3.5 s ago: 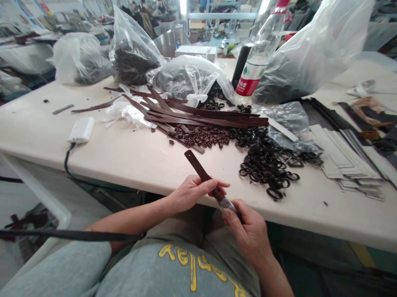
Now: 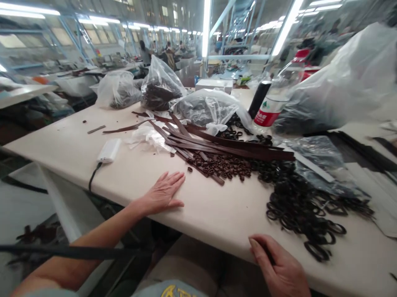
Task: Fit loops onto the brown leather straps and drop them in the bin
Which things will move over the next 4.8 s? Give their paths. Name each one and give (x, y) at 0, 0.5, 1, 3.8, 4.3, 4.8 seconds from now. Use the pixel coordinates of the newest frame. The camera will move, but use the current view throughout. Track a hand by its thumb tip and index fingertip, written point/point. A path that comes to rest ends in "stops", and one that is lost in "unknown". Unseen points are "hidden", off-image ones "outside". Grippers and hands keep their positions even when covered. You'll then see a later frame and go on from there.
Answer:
clear plastic sleeve: hidden hidden hidden (137, 156) (153, 183) (158, 179)
left hand: (184, 204)/(185, 179) (186, 197)/(184, 174) (186, 196)/(185, 175) (140, 156)/(140, 169) (162, 191)/(163, 196) (166, 182)/(166, 187)
right hand: (250, 244)/(249, 245) (246, 162)/(242, 158) (234, 155)/(235, 150) unknown

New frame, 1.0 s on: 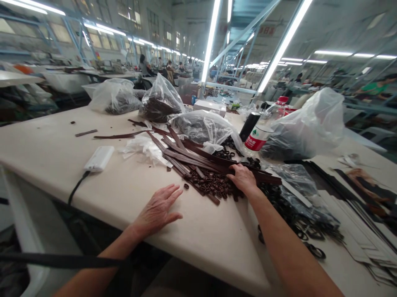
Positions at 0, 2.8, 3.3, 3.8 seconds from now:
clear plastic sleeve: hidden (135, 169) (151, 200) (157, 196)
left hand: (182, 216)/(181, 192) (138, 169)/(135, 183) (159, 210)/(160, 215) (164, 199)/(164, 205)

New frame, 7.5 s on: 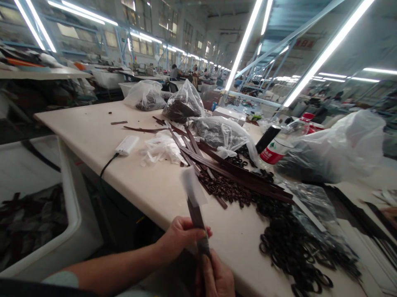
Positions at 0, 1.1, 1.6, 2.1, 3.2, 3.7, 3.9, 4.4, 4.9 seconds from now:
brown leather strap: (202, 239) (208, 246) (210, 247) (215, 251) (226, 267) (236, 278) (234, 279) (235, 282) (230, 274)
clear plastic sleeve: (194, 190) (205, 219) (204, 228) (217, 255) (227, 274) (234, 283) (237, 287) hidden hidden
left hand: (206, 231)/(207, 232) (206, 213)/(209, 212) (205, 211)/(207, 211) (220, 241)/(222, 232) (208, 216)/(203, 212) (217, 228)/(211, 224) (221, 239)/(221, 243) (225, 255)/(218, 260) (229, 260)/(220, 266)
right hand: (206, 253)/(198, 270) (209, 262)/(203, 276) (216, 265)/(209, 263) (215, 261)/(211, 274) (230, 284)/outside unknown

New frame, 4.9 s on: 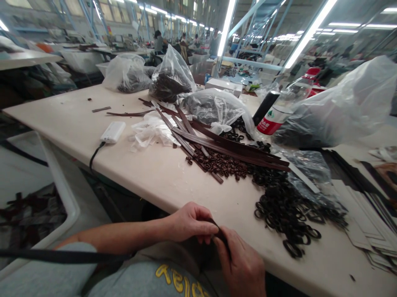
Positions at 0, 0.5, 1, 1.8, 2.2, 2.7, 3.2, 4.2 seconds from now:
brown leather strap: (224, 240) (216, 236) (218, 227) (238, 228) (242, 224) (234, 218) (232, 220) (224, 224)
small brown leather loop: hidden hidden hidden (202, 167) (223, 199) (227, 204) (227, 208) (221, 208)
left hand: (221, 229)/(215, 235) (211, 238)/(216, 230) (204, 205)/(206, 200) (202, 169)/(204, 167) (224, 200)/(225, 196) (229, 202)/(231, 202) (229, 205)/(231, 206) (221, 205)/(224, 203)
right hand: (217, 239)/(215, 231) (218, 240)/(214, 242) (219, 230)/(216, 237) (235, 229)/(231, 231) (239, 222)/(234, 228) (232, 218)/(227, 224) (231, 221)/(226, 226) (222, 227)/(217, 229)

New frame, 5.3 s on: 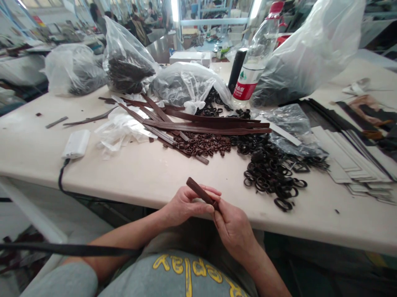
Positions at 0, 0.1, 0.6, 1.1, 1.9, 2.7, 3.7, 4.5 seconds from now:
brown leather strap: (211, 201) (213, 201) (213, 202) (214, 202) (208, 197) (192, 184) (200, 194) (196, 191)
clear plastic sleeve: hidden hidden hidden hidden (208, 197) (187, 179) (193, 186) (185, 180)
small brown leather loop: (215, 205) (215, 203) (216, 205) (219, 206) (200, 187) (157, 153) (171, 164) (159, 155)
left hand: (215, 209)/(219, 199) (213, 204)/(217, 197) (217, 208)/(220, 199) (218, 210)/(222, 200) (200, 186)/(205, 184) (157, 151)/(165, 150) (196, 181)/(205, 177) (170, 160)/(185, 163)
right hand: (213, 207)/(206, 203) (212, 207)/(206, 203) (213, 206)/(209, 207) (213, 206)/(207, 200) (213, 205)/(209, 189) (218, 198)/(213, 194) (215, 202)/(212, 198) (215, 202)/(212, 199)

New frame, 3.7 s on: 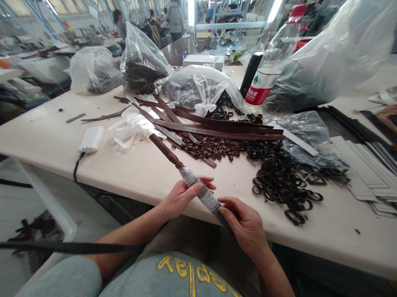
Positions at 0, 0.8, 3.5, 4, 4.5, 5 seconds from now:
brown leather strap: (207, 198) (203, 195) outside outside hidden hidden
clear plastic sleeve: (200, 189) (192, 183) outside outside hidden hidden
small brown leather loop: (179, 165) (169, 155) hidden outside hidden hidden
left hand: (204, 184)/(213, 181) (180, 161)/(194, 166) outside outside (9, 162)/outside (174, 154)/(179, 149)

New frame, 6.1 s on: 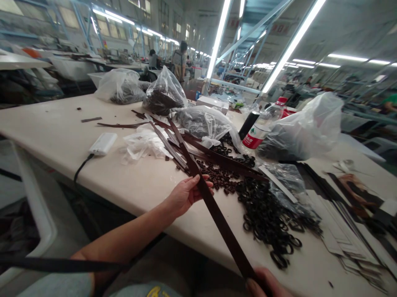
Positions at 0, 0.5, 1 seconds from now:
brown leather strap: (210, 200) (215, 221) (220, 245)
left hand: (201, 175)/(207, 178) (208, 241)/(213, 208) (192, 195)/(194, 191)

